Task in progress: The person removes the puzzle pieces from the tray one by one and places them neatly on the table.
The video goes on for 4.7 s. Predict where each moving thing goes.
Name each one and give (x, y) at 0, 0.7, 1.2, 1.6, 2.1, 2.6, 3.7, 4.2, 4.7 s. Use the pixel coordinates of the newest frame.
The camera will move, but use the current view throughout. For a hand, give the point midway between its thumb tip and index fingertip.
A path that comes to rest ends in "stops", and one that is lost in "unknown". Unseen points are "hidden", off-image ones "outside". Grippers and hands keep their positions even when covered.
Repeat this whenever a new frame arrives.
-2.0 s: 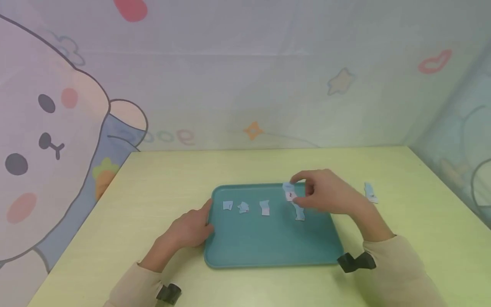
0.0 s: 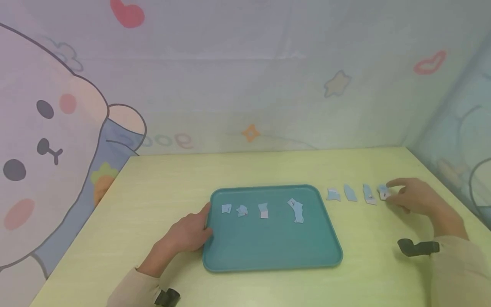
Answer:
long light blue puzzle piece: (297, 211) (297, 211) (297, 211) (296, 210) (296, 210) (298, 206) (315, 193) (331, 193) (334, 197)
right hand: (375, 190) (354, 172) (293, 204) (291, 209) (291, 208) (294, 205) (311, 194) (323, 193) (328, 196)

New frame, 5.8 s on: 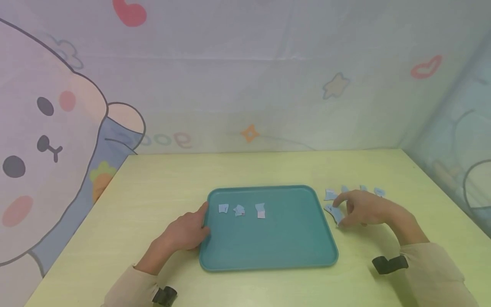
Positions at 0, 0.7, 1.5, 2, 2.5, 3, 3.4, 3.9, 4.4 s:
blue and white rectangular puzzle piece: (260, 211) (260, 211) (260, 211) (260, 211) (260, 210) (260, 210) (260, 207) (271, 204) (292, 192)
right hand: (328, 213) (328, 208) (273, 203) (260, 208) (260, 207) (260, 206) (260, 203) (270, 201) (290, 191)

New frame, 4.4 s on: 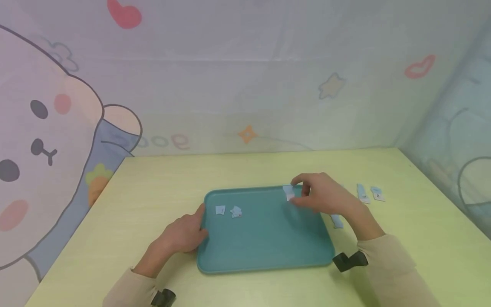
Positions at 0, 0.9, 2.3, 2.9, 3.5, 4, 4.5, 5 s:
blue and white rectangular puzzle piece: (288, 193) (325, 192) (351, 200) (351, 207) stops
right hand: (287, 192) (319, 191) (343, 198) (344, 205) (345, 206) (343, 198) (328, 187) (312, 183)

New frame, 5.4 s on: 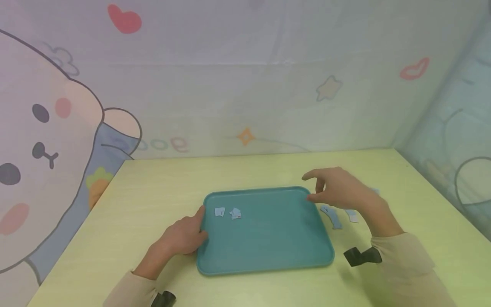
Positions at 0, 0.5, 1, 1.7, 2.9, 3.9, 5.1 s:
star-like light blue puzzle piece: (236, 213) (236, 213) (236, 213) (236, 213) (237, 213) (247, 204) (272, 207)
right hand: (300, 188) (288, 192) (276, 198) (254, 207) (237, 209) (246, 202) (270, 204)

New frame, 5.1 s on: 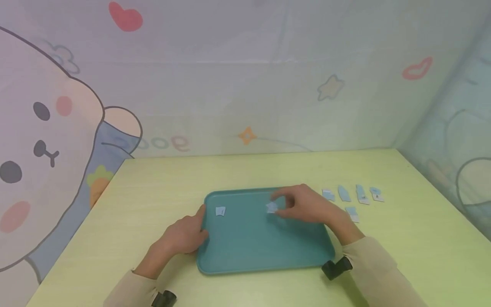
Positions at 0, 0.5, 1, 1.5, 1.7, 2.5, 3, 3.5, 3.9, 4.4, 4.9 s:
star-like light blue puzzle piece: (272, 207) (284, 205) (300, 199) (317, 192) (325, 192) (355, 195) (364, 201) (367, 205) (368, 207) stops
right hand: (270, 204) (281, 203) (296, 198) (313, 191) (320, 190) (347, 194) (356, 199) (359, 202) (358, 204) (355, 191) (332, 180)

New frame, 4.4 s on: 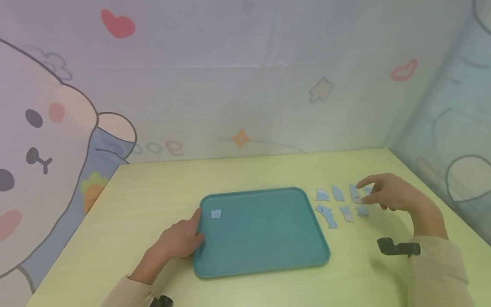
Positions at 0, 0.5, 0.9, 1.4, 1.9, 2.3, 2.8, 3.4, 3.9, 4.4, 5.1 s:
small square light blue puzzle piece: (216, 214) (216, 214) (216, 214) (216, 214) (216, 214) (216, 214) (216, 214) (216, 214) (216, 214) (216, 215) (232, 202)
right hand: (349, 193) (326, 182) (297, 180) (264, 189) (245, 193) (234, 198) (227, 204) (223, 208) (220, 212) (221, 212) (234, 199)

